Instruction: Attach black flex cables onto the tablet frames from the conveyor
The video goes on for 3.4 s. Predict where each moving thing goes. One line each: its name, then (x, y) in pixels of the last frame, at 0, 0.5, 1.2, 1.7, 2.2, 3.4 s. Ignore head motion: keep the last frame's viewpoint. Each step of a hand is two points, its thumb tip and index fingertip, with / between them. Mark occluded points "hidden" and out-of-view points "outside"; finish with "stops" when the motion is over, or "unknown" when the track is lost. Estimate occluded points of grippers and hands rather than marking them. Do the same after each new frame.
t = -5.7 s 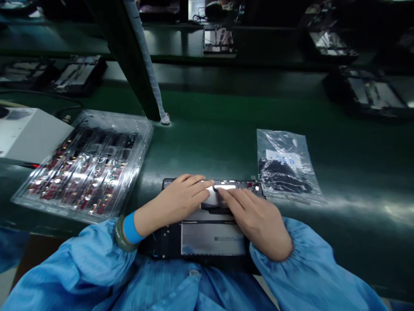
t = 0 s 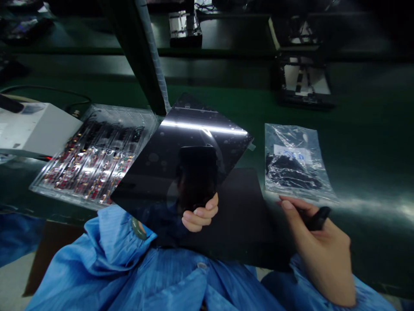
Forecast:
black tablet frame with glossy screen: (182, 168) (183, 167) (184, 165) (183, 169) (262, 232) (211, 214)
black tweezers: (315, 219) (283, 215) (282, 214) (281, 214) (408, 238) (261, 196)
right hand: (292, 204)/(290, 201) (273, 212)/(273, 208) (271, 210)/(271, 206) (271, 210)/(270, 206) (373, 224)/(326, 214) (241, 196)/(243, 187)

